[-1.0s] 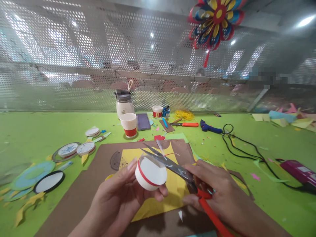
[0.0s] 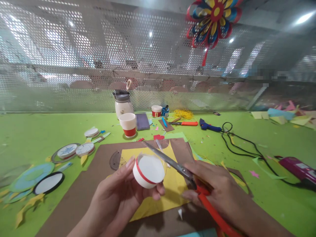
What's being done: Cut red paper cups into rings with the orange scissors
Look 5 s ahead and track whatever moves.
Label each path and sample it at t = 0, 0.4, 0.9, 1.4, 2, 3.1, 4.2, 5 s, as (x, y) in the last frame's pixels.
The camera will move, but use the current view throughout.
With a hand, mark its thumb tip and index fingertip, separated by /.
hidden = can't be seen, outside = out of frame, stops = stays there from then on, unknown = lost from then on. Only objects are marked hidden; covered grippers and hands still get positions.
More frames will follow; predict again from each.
shallow white paper cup base with red stripe: (149, 170) (149, 165) (143, 159) (140, 156) (144, 156) (154, 162) (161, 162) (155, 159)
large orange-handled scissors: (191, 178) (193, 157) (188, 158) (189, 156) (190, 159) (183, 154) stops
left hand: (141, 161)/(154, 163) (139, 159)/(148, 156) (141, 162)/(145, 145) (134, 154)/(144, 148) (142, 157)/(143, 147) (165, 172)/(151, 154) (159, 161)/(159, 149) (155, 159)/(153, 145)
right hand: (186, 191)/(181, 175) (187, 162)/(188, 154) (185, 164)/(186, 154) (185, 163)/(184, 152) (182, 164)/(183, 153) (160, 173)/(159, 173) (172, 170)/(166, 160) (176, 157)/(168, 153)

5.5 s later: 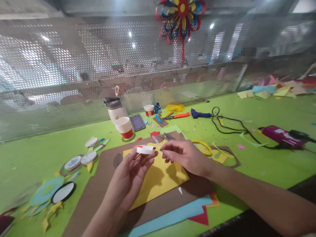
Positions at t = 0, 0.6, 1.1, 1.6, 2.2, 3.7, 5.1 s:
shallow white paper cup base with red stripe: (146, 150) (152, 153) (126, 147) (121, 147) (126, 146) (146, 155) (146, 155)
large orange-handled scissors: (175, 141) (175, 141) (182, 148) (181, 148) (187, 135) (182, 157) (182, 158)
left hand: (139, 149)/(146, 146) (147, 152)/(153, 149) (127, 153)/(126, 139) (128, 154)/(115, 140) (129, 150)/(125, 139) (154, 162)/(138, 147) (154, 162)/(136, 147)
right hand: (163, 153)/(160, 152) (162, 155)/(156, 154) (182, 153)/(181, 148) (185, 153)/(183, 147) (183, 141)/(176, 135) (180, 174)/(175, 156) (179, 172)/(174, 155)

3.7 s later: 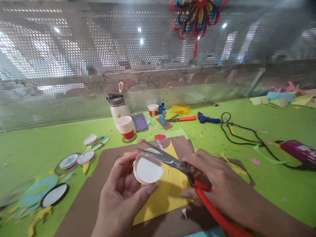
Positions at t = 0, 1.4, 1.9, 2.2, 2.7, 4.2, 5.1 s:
left hand: (158, 179)/(139, 157) (158, 180)/(138, 157) (160, 181)/(139, 157) (161, 184)/(140, 158) (159, 181)/(140, 158) (156, 182)/(139, 157) (155, 182)/(140, 155)

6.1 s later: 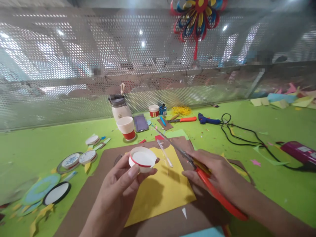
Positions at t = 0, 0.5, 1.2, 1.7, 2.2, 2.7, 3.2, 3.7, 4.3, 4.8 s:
shallow white paper cup base with red stripe: (143, 159) (133, 162) (142, 157) (143, 162) (147, 162) (147, 159) (132, 154) (133, 153) (134, 152) (138, 154)
large orange-handled scissors: (194, 163) (192, 154) (184, 168) (184, 168) (184, 168) (184, 168) (186, 156) (186, 152) (192, 153) (187, 167)
left hand: (141, 161)/(146, 154) (125, 159)/(134, 155) (132, 156)/(142, 151) (133, 158)/(150, 153) (143, 166)/(153, 153) (146, 164)/(152, 152) (133, 156)/(136, 148) (133, 155)/(132, 143) (135, 155)/(134, 140) (141, 157)/(140, 141)
right hand: (184, 170)/(182, 159) (188, 159)/(189, 148) (170, 164)/(163, 153) (149, 169)/(145, 164) (154, 165)/(148, 161) (162, 164)/(156, 154) (200, 168)/(187, 156) (190, 160)/(188, 150) (194, 167)/(186, 147) (190, 189)/(185, 164)

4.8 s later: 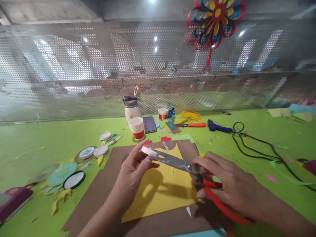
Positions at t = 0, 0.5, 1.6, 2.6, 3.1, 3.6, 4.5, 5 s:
shallow white paper cup base with red stripe: (149, 151) (148, 152) (141, 150) (145, 155) (146, 158) (145, 156) (148, 155) (150, 155)
large orange-handled scissors: (196, 170) (202, 170) (195, 171) (191, 177) (192, 177) (193, 177) (193, 170) (193, 164)
left hand: (152, 155)/(151, 140) (146, 151)/(144, 137) (147, 154)/(138, 135) (153, 159)/(148, 145) (147, 156)/(145, 145) (145, 155)/(146, 142) (153, 160)/(147, 141) (153, 161)/(147, 141)
right hand: (197, 193)/(193, 168) (203, 188)/(195, 169) (193, 185)/(188, 168) (192, 188)/(188, 174) unknown

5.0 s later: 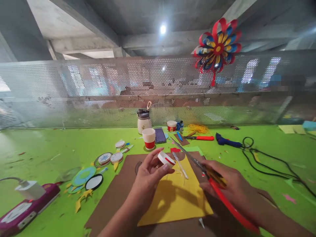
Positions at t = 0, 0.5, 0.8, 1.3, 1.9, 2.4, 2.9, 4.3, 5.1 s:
shallow white paper cup base with red stripe: (166, 159) (167, 158) (162, 155) (165, 157) (162, 155) (164, 156) (164, 156) (172, 161) (171, 160)
large orange-handled scissors: (205, 171) (210, 179) (205, 182) (212, 179) (212, 177) (211, 176) (209, 177) (209, 185) (209, 185)
left hand: (170, 164)/(163, 147) (170, 163)/(165, 153) (169, 160)/(160, 151) (170, 159)/(162, 150) (164, 156)/(157, 146) (164, 156)/(168, 151) (159, 154)/(167, 154) (169, 162)/(175, 158) (171, 160)/(175, 153)
right hand: (201, 183)/(198, 171) (208, 189)/(203, 174) (208, 199)/(203, 178) (209, 190)/(204, 176) (209, 186)/(203, 171) (208, 188)/(203, 173) (207, 191)/(202, 174) (212, 207)/(204, 180) (209, 203)/(203, 180)

